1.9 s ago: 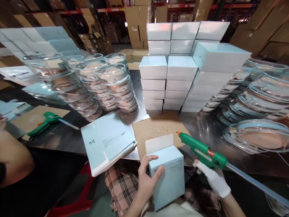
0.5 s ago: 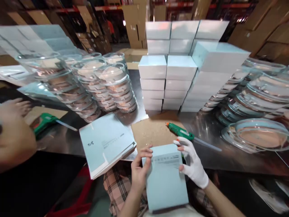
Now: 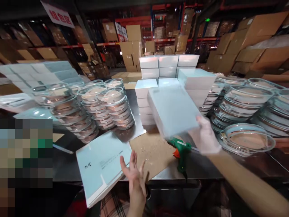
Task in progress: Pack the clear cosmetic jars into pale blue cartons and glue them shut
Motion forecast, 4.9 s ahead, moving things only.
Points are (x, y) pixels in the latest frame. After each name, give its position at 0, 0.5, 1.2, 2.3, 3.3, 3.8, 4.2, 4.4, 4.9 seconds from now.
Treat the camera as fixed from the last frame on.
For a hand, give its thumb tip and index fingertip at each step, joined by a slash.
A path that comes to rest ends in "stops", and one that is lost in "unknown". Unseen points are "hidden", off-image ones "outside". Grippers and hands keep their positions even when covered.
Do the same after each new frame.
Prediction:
green hot glue gun: (182, 150) (182, 150) (182, 150) (182, 150) (182, 150) (180, 147) (185, 140) (198, 155) (182, 184)
pale blue carton: (174, 110) (171, 80) stops
pale blue carton: (103, 164) (103, 164) (105, 158) (142, 213) (166, 185) (154, 196) (161, 192) (167, 190) (170, 197)
left hand: (131, 173)/(121, 155) (120, 187)/(102, 176) (81, 175)/(77, 174) (135, 208)/(137, 184) (159, 207)/(157, 190) (147, 200)/(143, 192) (153, 180)/(149, 175) (160, 176)/(156, 170) (166, 179)/(162, 172)
right hand: (194, 112)/(185, 109) (181, 77)/(175, 78) unknown

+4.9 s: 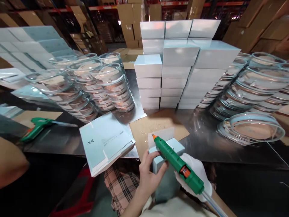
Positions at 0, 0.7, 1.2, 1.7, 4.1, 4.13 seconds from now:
green hot glue gun: (180, 166) (181, 130) (178, 129) stops
pale blue carton: (166, 175) (164, 171) (166, 173) (164, 176) (162, 145) (162, 145)
clear glass lidded container: (254, 128) (254, 128) (254, 128) (254, 128) (165, 146) (163, 146)
left hand: (164, 161)/(161, 154) (157, 162)/(152, 156) (153, 161)/(141, 150) (153, 162)/(154, 159) (151, 165)/(153, 150) (151, 165)/(153, 150)
right hand: (176, 166)/(179, 169) (180, 131)/(179, 137) (176, 153)/(165, 145) (171, 164)/(163, 156) (180, 152)/(175, 134) (177, 155)/(169, 139)

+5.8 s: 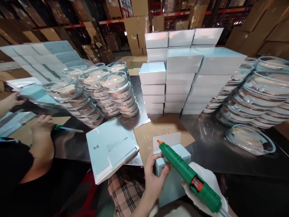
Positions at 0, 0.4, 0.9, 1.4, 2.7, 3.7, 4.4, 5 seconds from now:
green hot glue gun: (190, 176) (199, 162) (187, 141) stops
pale blue carton: (171, 178) (171, 174) (166, 176) (172, 183) (152, 127) (151, 61) stops
pale blue carton: (112, 148) (112, 148) (112, 148) (112, 148) (112, 148) (92, 152) (147, 192) (154, 200)
left hand: (167, 163)/(163, 157) (163, 165)/(159, 159) (155, 167)/(151, 161) (155, 167)/(143, 153) (120, 152)/(120, 143) (77, 157)/(65, 156) (136, 189)/(140, 172) (153, 215)/(153, 182)
right hand: (183, 177)/(187, 182) (194, 172)/(198, 173) (186, 142)/(190, 152) (192, 166)/(176, 156) (164, 129)/(161, 129) (200, 141)/(201, 139) (175, 182)/(171, 181) (178, 189)/(173, 198)

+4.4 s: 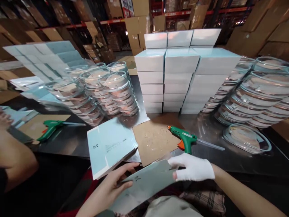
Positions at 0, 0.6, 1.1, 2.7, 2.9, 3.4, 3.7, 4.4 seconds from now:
green hot glue gun: (185, 137) (185, 137) (185, 137) (206, 151) (195, 172) (197, 164) (204, 148) (188, 139)
pale blue carton: (144, 186) (152, 195) (165, 173) (170, 175) (171, 177) (170, 175) (169, 178) (172, 180)
left hand: (134, 182)/(138, 167) (151, 208)/(151, 177) (162, 188)/(138, 162) (163, 162)/(158, 158) (168, 162)/(162, 158) (165, 164)/(160, 160) (163, 163)/(158, 159) (159, 170)/(149, 153)
right hand: (170, 175)/(167, 174) (174, 182)/(170, 192) (182, 168)/(184, 149) (194, 159)/(191, 158) (185, 177)/(186, 175) (192, 172)/(194, 171) (192, 151)/(189, 153) (190, 159)/(176, 152)

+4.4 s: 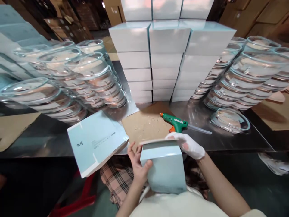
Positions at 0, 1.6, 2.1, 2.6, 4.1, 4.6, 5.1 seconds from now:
pale blue carton: (164, 166) hidden (151, 152) (173, 142) (155, 162) (159, 156) (163, 161)
right hand: (180, 147)/(167, 141) (227, 124)/(228, 112) unknown

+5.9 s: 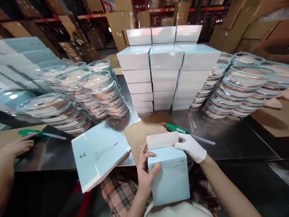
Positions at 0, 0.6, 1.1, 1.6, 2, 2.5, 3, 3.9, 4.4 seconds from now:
pale blue carton: (168, 174) (167, 175) (211, 124) (205, 76) (201, 40) (205, 40) stops
pale blue carton: (100, 152) (100, 152) (100, 152) (100, 152) (100, 152) (121, 161) (154, 174) (155, 194) (162, 164)
left hand: (158, 162)/(153, 157) (153, 159)/(153, 160) (147, 156)/(129, 142) (133, 163)/(117, 152) (136, 163)/(120, 153) unknown
right hand: (171, 145)/(167, 140) (174, 167)/(166, 154) (228, 130)/(226, 116) unknown

